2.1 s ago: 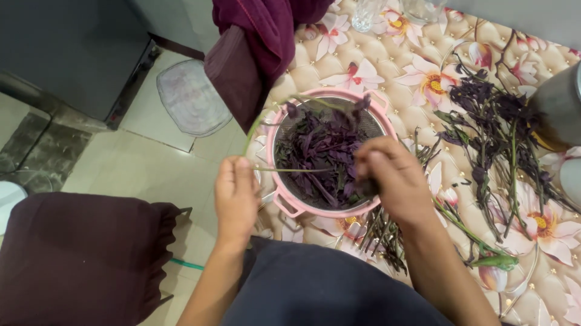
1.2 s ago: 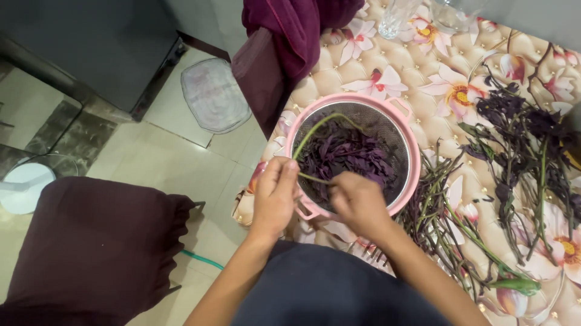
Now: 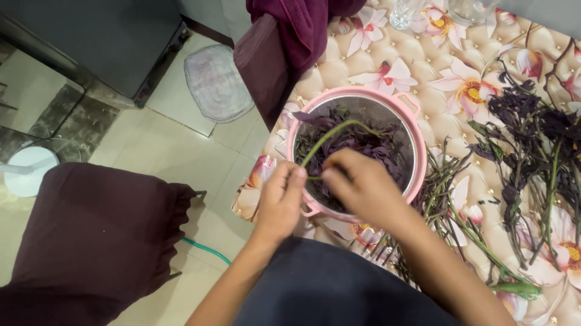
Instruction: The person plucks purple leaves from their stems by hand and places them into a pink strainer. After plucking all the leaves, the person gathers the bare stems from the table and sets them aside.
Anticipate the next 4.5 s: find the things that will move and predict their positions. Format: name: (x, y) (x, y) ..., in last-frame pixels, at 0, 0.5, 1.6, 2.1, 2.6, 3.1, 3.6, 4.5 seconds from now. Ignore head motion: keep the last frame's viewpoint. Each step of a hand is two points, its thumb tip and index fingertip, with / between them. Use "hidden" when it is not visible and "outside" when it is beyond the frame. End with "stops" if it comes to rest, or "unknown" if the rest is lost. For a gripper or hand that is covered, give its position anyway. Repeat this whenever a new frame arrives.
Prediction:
green stem with sparse purple leaves: (322, 140) (338, 145) (340, 151) (316, 133) (354, 135) (336, 136) (351, 136) (336, 141)
left hand: (301, 171)/(304, 179) (314, 176)/(317, 184) (310, 174)/(299, 160) (289, 158)/(286, 159) (322, 159)/(316, 163) (304, 160)/(299, 166) (315, 162)/(310, 166) (302, 163)/(297, 167)
right hand: (327, 175)/(330, 168) (330, 194)/(338, 195) (333, 179)/(333, 174) (343, 187)/(350, 184) (399, 156)/(392, 163) (377, 164)/(373, 161) (333, 188)/(342, 185) (365, 169)/(369, 159)

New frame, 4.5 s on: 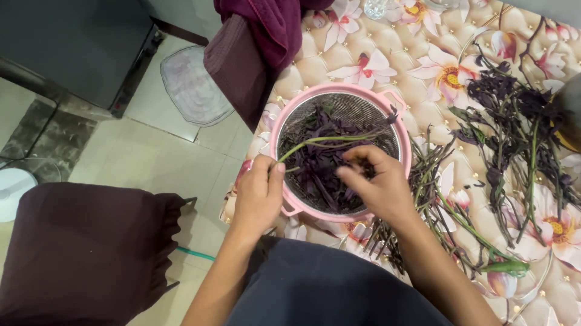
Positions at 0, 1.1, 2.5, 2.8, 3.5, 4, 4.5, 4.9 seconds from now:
green stem with sparse purple leaves: (313, 140) (300, 142) (324, 164) (314, 156) (304, 161) (315, 172) (303, 186) (302, 190)
left hand: (280, 166)/(275, 170) (287, 148)/(285, 161) (315, 171)/(309, 177) (302, 164)/(296, 170) (285, 169)/(280, 175) (294, 183)/(290, 185) (285, 192)/(279, 196) (285, 192)/(281, 197)
right hand: (344, 167)/(347, 156) (333, 183)/(334, 182) (321, 174)/(318, 184) (327, 179)/(322, 178) (346, 162)/(348, 132) (372, 160)/(366, 158) (341, 178)/(332, 170) (325, 195)/(317, 193)

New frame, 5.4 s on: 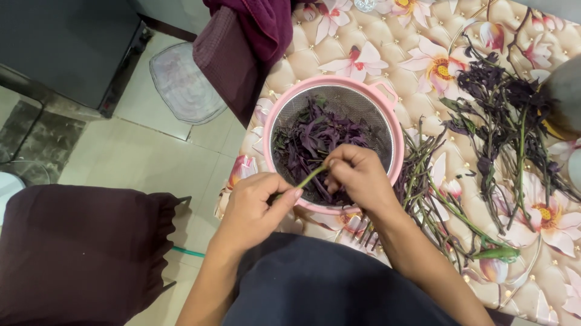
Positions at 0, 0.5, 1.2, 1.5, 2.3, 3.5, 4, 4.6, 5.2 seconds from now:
green stem with sparse purple leaves: (309, 177) (300, 174) (309, 177) (294, 177) (383, 164) hidden hidden hidden hidden
branched stem with purple and green leaves: (485, 151) (485, 151) (485, 151) (485, 151) (485, 151) (485, 151) (500, 151) (509, 149) (519, 150)
left hand: (296, 192)/(287, 197) (279, 184)/(272, 190) (296, 192)/(287, 195) (279, 185)/(278, 190) (374, 171)/(381, 183) (427, 191)/(425, 186) (447, 183)/(441, 179) (459, 195)/(452, 189) (449, 196)/(443, 189)
right hand: (332, 161)/(325, 165) (352, 137)/(349, 121) (336, 164)/(330, 168) (386, 130)/(375, 125) (361, 243)/(358, 238) (482, 191)/(499, 182) (500, 195)/(495, 188) (557, 192)/(580, 183) (515, 202)/(538, 190)

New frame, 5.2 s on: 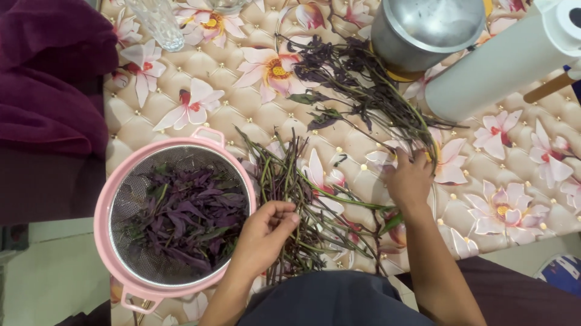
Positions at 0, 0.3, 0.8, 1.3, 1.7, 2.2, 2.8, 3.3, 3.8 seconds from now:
branched stem with purple and green leaves: (365, 122) (359, 120) (321, 152) (259, 194) (63, 235) (82, 269) (68, 279) (97, 261) outside
left hand: (296, 219)/(295, 210) (300, 220)/(298, 212) (305, 225)/(304, 209) (247, 247)/(253, 227) (70, 285)/(86, 253) (126, 310)/(101, 279) (101, 311)/outside (104, 311)/(108, 325) outside
right hand: (388, 169)/(400, 149) (384, 179)/(389, 157) (347, 216)/(332, 183) (282, 259)/(279, 239) (262, 218)/(259, 216) (231, 230)/(229, 215) (209, 212)/(212, 208) (211, 174)/(219, 170) (177, 243)/(160, 213)

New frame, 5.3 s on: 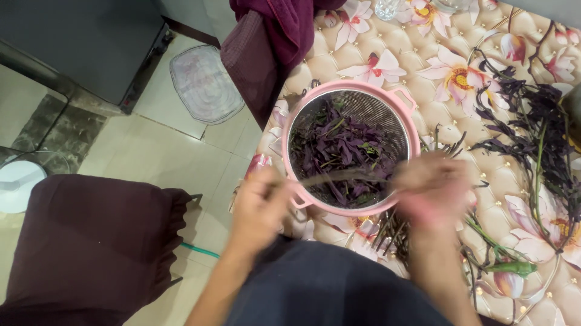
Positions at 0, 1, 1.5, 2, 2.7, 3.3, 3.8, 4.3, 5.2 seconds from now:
branched stem with purple and green leaves: (285, 145) (285, 146) (324, 153) (334, 151) (308, 144) (276, 148) (295, 152) (233, 156) (325, 143)
left hand: (292, 185)/(288, 194) (286, 186)/(277, 201) (321, 206)/(304, 211) (323, 234)/(322, 224) (317, 213)/(297, 183) (272, 180)/(279, 185) (285, 195)/(286, 209) (241, 184)/(249, 195) (312, 178)/(311, 183)
right hand: (440, 161)/(439, 173) (323, 196)/(323, 189) (395, 161)/(395, 175) (366, 145)/(351, 150) (308, 149)/(310, 150) (355, 151)/(354, 159) (309, 200)/(307, 186) (350, 194)/(351, 189) (404, 144)/(406, 145)

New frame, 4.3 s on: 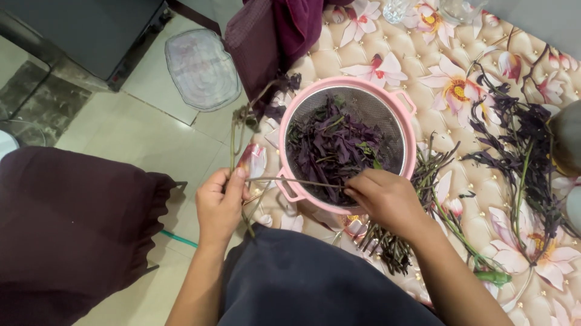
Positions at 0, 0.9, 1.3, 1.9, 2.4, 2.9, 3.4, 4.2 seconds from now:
branched stem with purple and green leaves: (235, 140) (329, 138) (280, 110) (274, 111) (273, 115) (268, 116) (281, 122) (266, 125)
left hand: (241, 171)/(247, 182) (315, 171)/(313, 176) (280, 144)/(284, 149) (271, 151)/(274, 151) (271, 149)/(271, 150) (266, 155)/(269, 159) (271, 161)/(273, 168) (251, 160)/(260, 160)
right hand: (350, 192)/(352, 186) (406, 148)/(408, 149) (385, 180)/(383, 180) (456, 127)/(446, 133) (341, 140)/(338, 116) (337, 171)/(342, 170) (385, 119)/(388, 105) (311, 171)/(314, 165)

